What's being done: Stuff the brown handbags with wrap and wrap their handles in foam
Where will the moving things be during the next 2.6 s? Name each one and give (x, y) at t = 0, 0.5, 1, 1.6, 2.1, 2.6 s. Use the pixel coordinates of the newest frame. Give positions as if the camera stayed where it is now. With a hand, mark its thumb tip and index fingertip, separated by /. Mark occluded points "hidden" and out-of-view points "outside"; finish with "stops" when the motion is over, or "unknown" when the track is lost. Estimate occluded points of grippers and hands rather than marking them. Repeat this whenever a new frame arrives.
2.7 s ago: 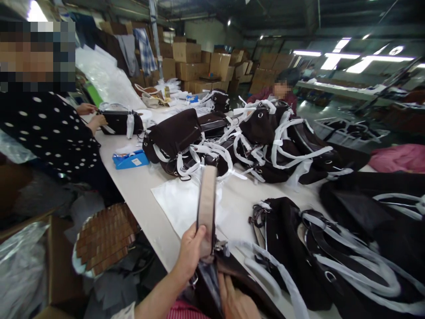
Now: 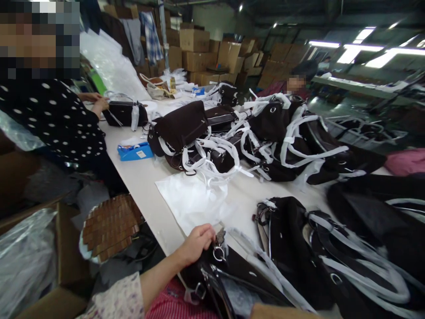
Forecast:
dark brown handbag with metal charm: (232, 285) (226, 266) (243, 275) (248, 281) (251, 284) (253, 291)
left hand: (212, 227)/(211, 238) (203, 212)/(195, 216) (259, 284)/(270, 278) (314, 297)/(289, 306) outside outside
right hand: outside (288, 292)/(295, 303) unknown

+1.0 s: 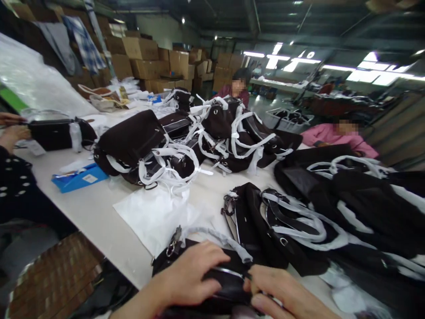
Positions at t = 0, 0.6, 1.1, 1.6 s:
dark brown handbag with metal charm: (203, 279) (208, 283) (213, 284) (215, 290)
left hand: (217, 281)/(226, 271) (254, 274)/(241, 291) (268, 288)/(251, 302) outside

